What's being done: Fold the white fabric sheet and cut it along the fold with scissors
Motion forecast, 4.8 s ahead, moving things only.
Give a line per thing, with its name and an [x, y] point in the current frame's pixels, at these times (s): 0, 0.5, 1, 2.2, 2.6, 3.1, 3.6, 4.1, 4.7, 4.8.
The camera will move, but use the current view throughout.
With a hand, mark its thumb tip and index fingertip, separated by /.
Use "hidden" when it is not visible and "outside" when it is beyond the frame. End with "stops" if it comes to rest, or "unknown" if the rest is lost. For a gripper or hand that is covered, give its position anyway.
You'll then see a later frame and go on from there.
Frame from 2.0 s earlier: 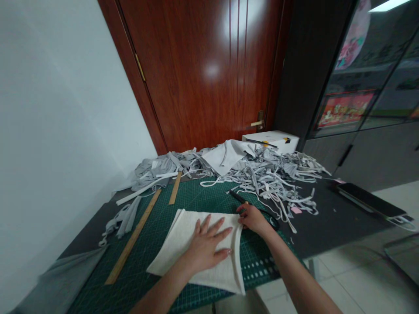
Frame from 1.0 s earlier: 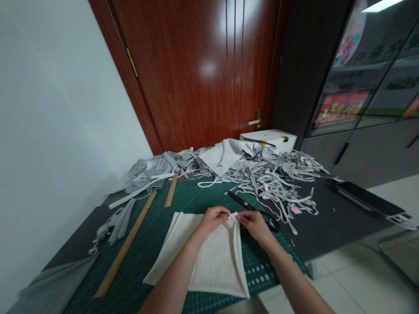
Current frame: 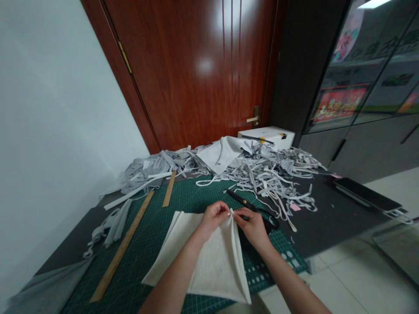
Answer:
white fabric sheet: [204, 254] [203, 253] [201, 252] [225, 264] [254, 287] [234, 281] [219, 287] [220, 299] [232, 299] [235, 300]
left hand: [234, 212]/[229, 213] [234, 212]/[231, 218] [219, 199]/[218, 204] [228, 204]/[227, 203] [237, 216]/[235, 202] [230, 226]/[224, 231] [219, 234]/[213, 234] [226, 241]/[209, 238] [231, 220]/[231, 220] [232, 222]/[232, 218]
right hand: [232, 214]/[229, 217] [233, 214]/[235, 215] [232, 263]/[235, 245] [241, 227]/[243, 181] [233, 211]/[234, 217] [242, 210]/[240, 209] [239, 237]/[236, 188] [238, 223]/[232, 221] [236, 226]/[231, 224] [241, 224]/[233, 223]

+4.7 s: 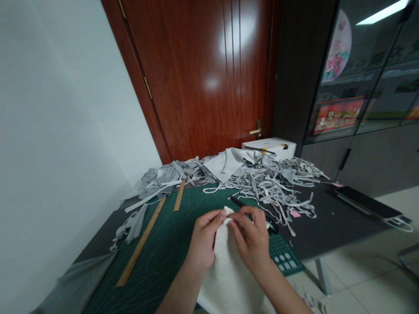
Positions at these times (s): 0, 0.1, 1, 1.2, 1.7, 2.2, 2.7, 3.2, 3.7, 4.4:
white fabric sheet: [229, 272] [231, 272] [237, 271] [239, 271] [243, 271] [244, 271] [244, 268] [251, 256] [256, 245] [254, 239]
left hand: [230, 214]/[230, 216] [230, 216]/[231, 214] [232, 220]/[233, 210] [232, 220]/[233, 209] [239, 223]/[239, 209] [240, 222]/[239, 208] [239, 222]/[241, 206] [235, 243]/[233, 222] [237, 256]/[238, 262] [215, 244]/[215, 242]
right hand: [234, 220]/[230, 219] [238, 219]/[232, 218] [234, 213]/[234, 216] [235, 213]/[234, 213] [236, 214]/[239, 213] [236, 213]/[241, 213] [235, 215]/[236, 219] [247, 196]/[243, 200] [251, 187]/[249, 191] [276, 182]/[273, 185]

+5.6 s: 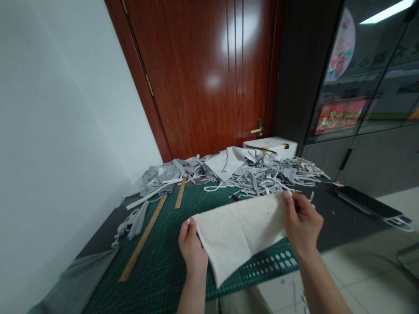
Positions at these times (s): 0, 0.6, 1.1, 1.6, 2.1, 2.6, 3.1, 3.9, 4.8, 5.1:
white fabric sheet: [240, 230] [223, 237] [216, 258] [216, 257] [220, 255] [216, 254] stops
left hand: [194, 218]/[195, 221] [164, 220]/[167, 221] [177, 232]/[178, 231] [176, 229]/[178, 227] [214, 228]/[220, 226] [256, 256]/[252, 231] [255, 255]/[251, 226] [247, 244]/[253, 229] [258, 260]/[255, 228] [251, 257]/[255, 228]
right hand: [286, 195]/[282, 199] [276, 214]/[271, 223] [245, 216]/[246, 218] [244, 217]/[244, 217] [246, 218]/[243, 216] [242, 213]/[245, 215] [260, 245]/[259, 242] [258, 250]/[251, 244] [275, 271]/[264, 267] [259, 245]/[259, 240]

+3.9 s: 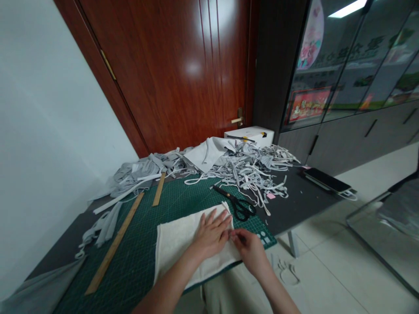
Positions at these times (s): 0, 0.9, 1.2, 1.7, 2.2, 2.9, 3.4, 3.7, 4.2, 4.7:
white fabric sheet: [195, 245] [196, 245] [196, 245] [195, 244] [196, 245] [197, 243] [195, 232] stops
left hand: [226, 233]/[232, 218] [236, 247]/[234, 218] [230, 245]/[233, 217] [229, 245]/[232, 217] [232, 250]/[233, 217] [223, 229]/[232, 216] [221, 225]/[222, 204] [213, 228]/[210, 204] [165, 226]/[162, 213] [163, 245]/[159, 252]
right hand: [235, 238]/[230, 233] [250, 255]/[240, 253] [237, 233]/[237, 228] [232, 226]/[232, 227] [238, 230]/[236, 232] [206, 225]/[203, 212] [209, 205]/[207, 200] [205, 211]/[209, 202] [201, 219]/[209, 203] unknown

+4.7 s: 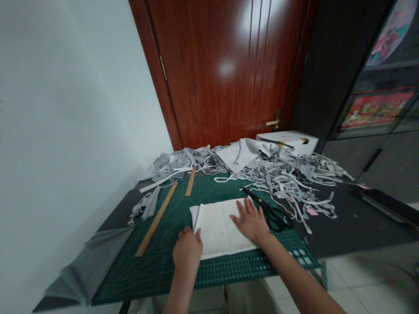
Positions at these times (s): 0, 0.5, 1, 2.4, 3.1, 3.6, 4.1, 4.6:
left hand: [196, 230]/[192, 235] [181, 243]/[182, 237] unknown

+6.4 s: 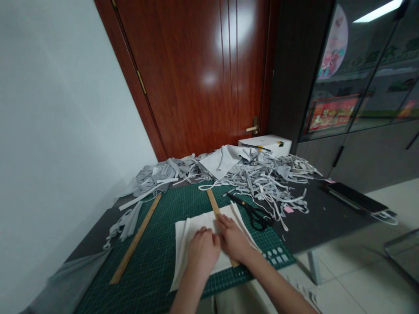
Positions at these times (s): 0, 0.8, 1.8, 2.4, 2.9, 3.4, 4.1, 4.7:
short wooden ruler: [222, 226] [238, 221] [243, 228] stops
left hand: [215, 237]/[217, 238] [211, 232]/[205, 219] [246, 233]/[237, 208] stops
right hand: [219, 235]/[215, 221] [233, 239]/[234, 224] [236, 209]/[240, 208] [235, 208]/[240, 209] [237, 209]/[241, 209] [238, 221]/[243, 217] [243, 218]/[243, 216] [255, 239]/[252, 235]

